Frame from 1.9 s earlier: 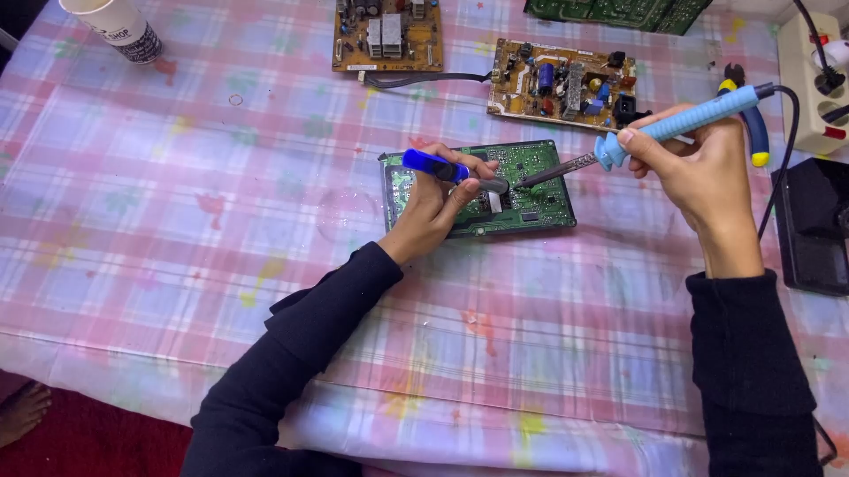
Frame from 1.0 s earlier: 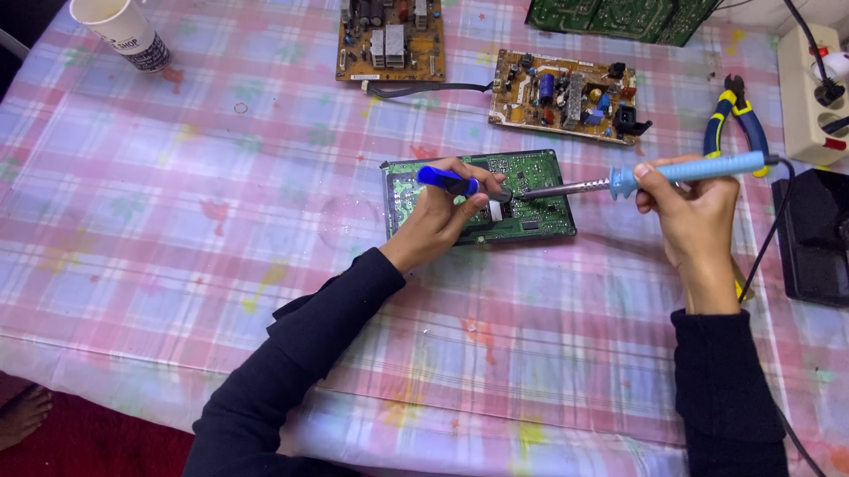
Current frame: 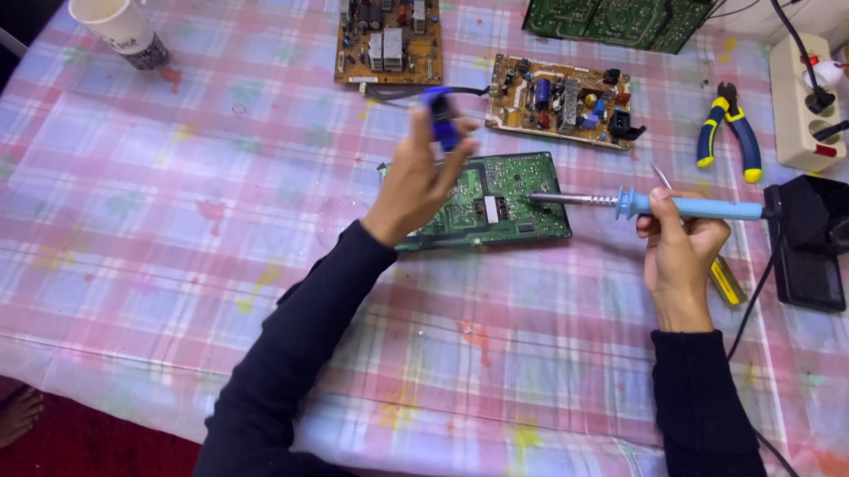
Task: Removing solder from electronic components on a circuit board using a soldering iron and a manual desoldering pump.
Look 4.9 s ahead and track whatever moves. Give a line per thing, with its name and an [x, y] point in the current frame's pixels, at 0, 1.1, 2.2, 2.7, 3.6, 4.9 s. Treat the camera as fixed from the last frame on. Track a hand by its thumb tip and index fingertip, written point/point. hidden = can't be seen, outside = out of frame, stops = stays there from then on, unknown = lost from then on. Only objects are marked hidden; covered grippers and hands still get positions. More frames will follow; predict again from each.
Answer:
light blue soldering iron: [647, 204] [624, 177] [627, 186] [629, 183] [627, 182] [563, 122]
blue and silver desoldering pump: [447, 135] [340, 147] [415, 166] stops
green circuit board with white strip: [475, 201] [475, 201] [471, 195] [471, 195] [471, 194] [451, 192]
left hand: [473, 143]/[461, 113] [334, 159]/[359, 179] [440, 168]/[430, 148] stops
right hand: [655, 191]/[662, 202] [632, 155]/[629, 177] [640, 163]/[642, 187] [646, 162]/[647, 185] [642, 157]/[644, 188] [537, 119]/[551, 123]

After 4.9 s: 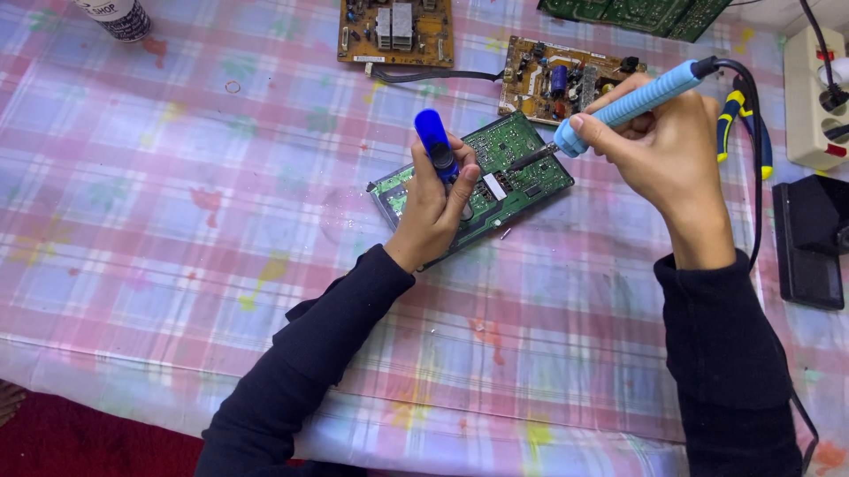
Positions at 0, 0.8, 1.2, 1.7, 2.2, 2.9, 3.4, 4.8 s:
light blue soldering iron: [604, 119] [603, 114] [598, 109] [602, 157] [641, 207] [654, 208] [650, 209] [634, 151]
blue and silver desoldering pump: [444, 162] [443, 162] [444, 161] [430, 152] [421, 144] [422, 158] [442, 169] [433, 162]
green circuit board with white strip: [472, 188] [470, 188] [471, 188] [470, 195] [480, 221] [484, 209] stops
left hand: [471, 167]/[458, 149] [471, 169]/[460, 152] [472, 169]/[458, 151] [454, 154]/[446, 139] [443, 144]/[435, 123] [445, 154]/[435, 135] [467, 172]/[457, 150] [459, 163]/[448, 144]
right hand: [574, 115]/[589, 120] [570, 121]/[591, 117] [563, 117]/[586, 116] [584, 136]/[602, 155] [624, 187]/[634, 199] [669, 190]/[676, 205] [664, 192]/[673, 207] [612, 142]/[624, 150]

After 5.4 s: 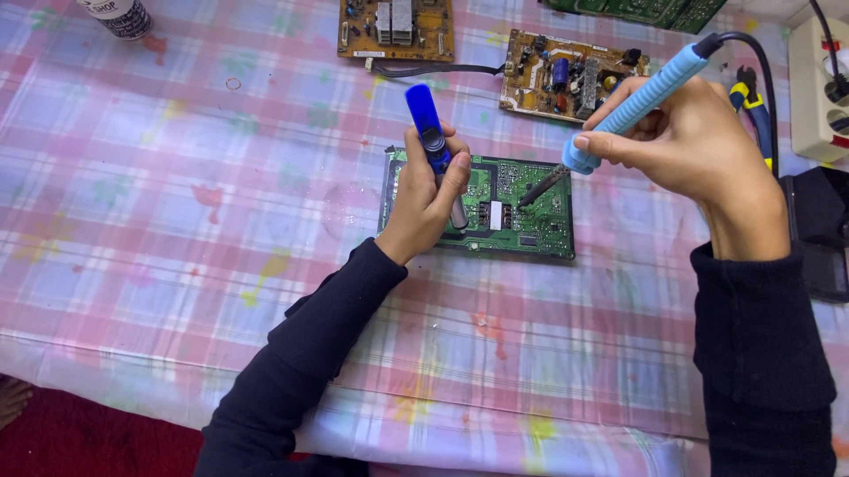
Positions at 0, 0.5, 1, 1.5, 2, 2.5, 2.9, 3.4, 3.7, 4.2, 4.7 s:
light blue soldering iron: [608, 130] [605, 136] [617, 138] [612, 139] [617, 139] [637, 137] [675, 186] [672, 195] [653, 200] [655, 200] [632, 159]
blue and silver desoldering pump: [436, 154] [397, 115] [457, 155] [466, 164] [467, 171] [472, 176] [519, 188] [478, 150] [439, 165] [461, 178] [460, 178]
left hand: [462, 157]/[452, 139] [415, 113]/[396, 82] [476, 165]/[462, 136] [490, 177]/[478, 157] [493, 182]/[483, 166] [498, 191]/[485, 169] [543, 211]/[536, 191] [507, 159]/[490, 139] [470, 168]/[450, 149] [488, 186]/[479, 171] [488, 189]/[481, 174]
right hand: [579, 141]/[596, 139] [582, 158]/[600, 141] [594, 153]/[613, 143] [585, 161]/[599, 145] [591, 156]/[608, 145] [616, 136]/[623, 136] [689, 172]/[695, 185] [688, 180]/[697, 195] [665, 188]/[673, 196] [668, 186]/[676, 194] [604, 155]/[622, 158]

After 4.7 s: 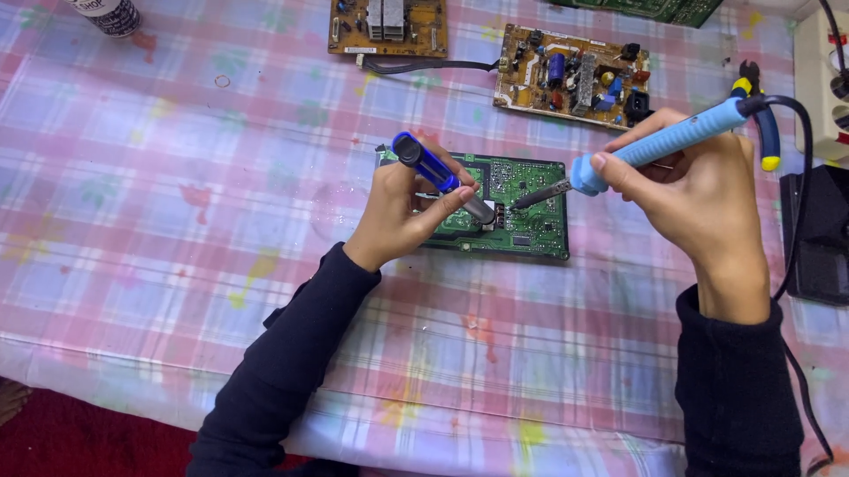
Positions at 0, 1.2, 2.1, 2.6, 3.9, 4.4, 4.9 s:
light blue soldering iron: [622, 159] [593, 134] [588, 138] [588, 136] [620, 142] [645, 202] [656, 204]
blue and silver desoldering pump: [444, 179] [448, 182] [368, 154] [370, 167] [419, 162] [457, 186] [478, 182]
left hand: [472, 190]/[466, 175] [477, 197]/[464, 177] [395, 176]/[385, 168] [396, 163]/[380, 165] [448, 176]/[424, 151] [473, 206]/[458, 170] [492, 207]/[491, 174]
right hand: [594, 155]/[612, 157] [560, 150]/[581, 141] [553, 153]/[572, 147] [558, 154]/[575, 145] [591, 147]/[606, 143] [653, 190]/[663, 196] [661, 192]/[673, 197]

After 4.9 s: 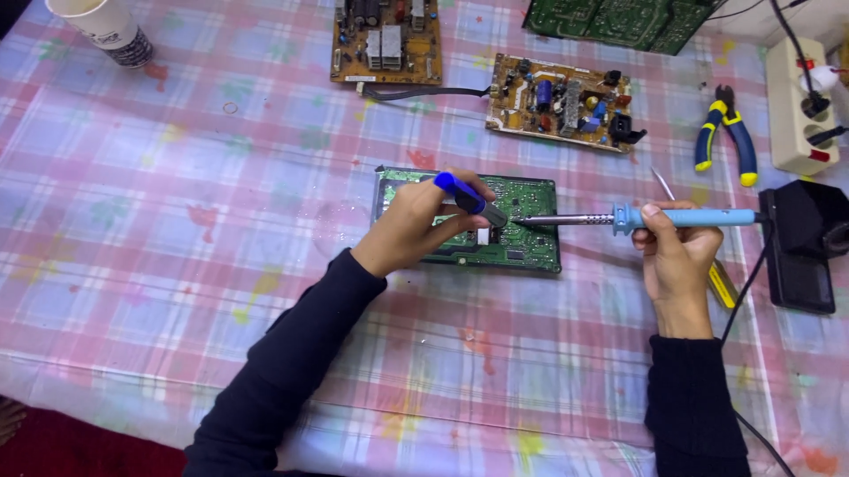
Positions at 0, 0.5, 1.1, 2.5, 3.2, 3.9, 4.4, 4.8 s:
light blue soldering iron: [641, 219] [655, 216] [636, 223] [571, 148] [569, 149] [564, 141] [623, 180] [630, 217]
blue and silver desoldering pump: [471, 200] [500, 170] [398, 176] [346, 187] [343, 184] [344, 156] [423, 195] [446, 203]
left hand: [484, 224]/[483, 193] [514, 201]/[512, 167] [420, 189]/[403, 168] [378, 205]/[351, 199] [359, 183]/[341, 178] [369, 166]/[353, 130] [443, 209]/[420, 183] [459, 213]/[441, 194]
right hand: [645, 208]/[657, 212] [665, 204]/[673, 216] [643, 211]/[654, 217] [550, 174]/[556, 156] [548, 173]/[556, 159] [541, 162]/[551, 147] [623, 169]/[625, 173] [640, 204]/[646, 211]

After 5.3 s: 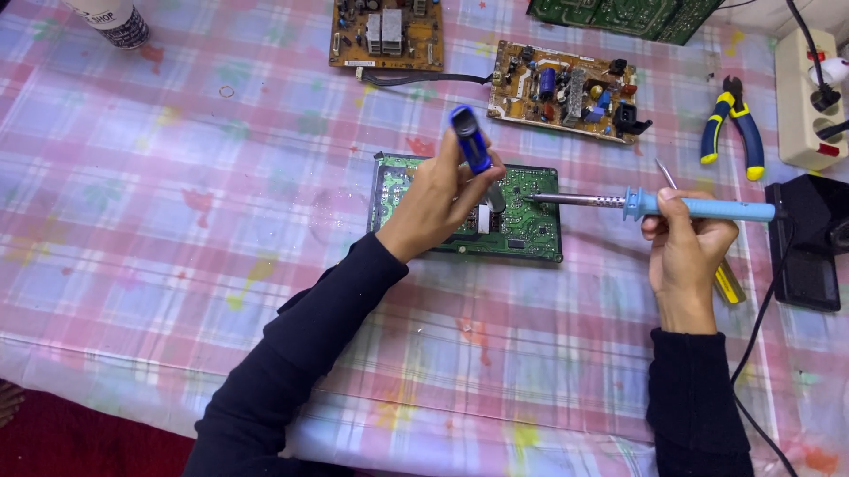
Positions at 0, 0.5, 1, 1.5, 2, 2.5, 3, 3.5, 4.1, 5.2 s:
light blue soldering iron: [651, 204] [635, 210] [595, 133] [579, 132] [568, 115] [566, 123] [569, 121] stops
blue and silver desoldering pump: [479, 159] [436, 151] [434, 146] [431, 147] [430, 148] [429, 149] [433, 150] [433, 151] [364, 137] [398, 136]
left hand: [497, 174]/[488, 149] [456, 169]/[440, 136] [457, 166]/[440, 137] [454, 167]/[435, 138] [453, 165]/[434, 137] [452, 164]/[435, 137] [455, 168]/[436, 140] [454, 169]/[434, 139] [409, 166]/[375, 150] [423, 143]/[417, 107]
right hand: [662, 191]/[668, 204] [646, 197]/[652, 206] [571, 137]/[584, 137] [560, 154]/[571, 144] [541, 135]/[553, 127] [541, 145]/[551, 134] [541, 140]/[559, 137] [538, 141]/[557, 137] [544, 148]/[562, 142] [543, 144]/[563, 142]

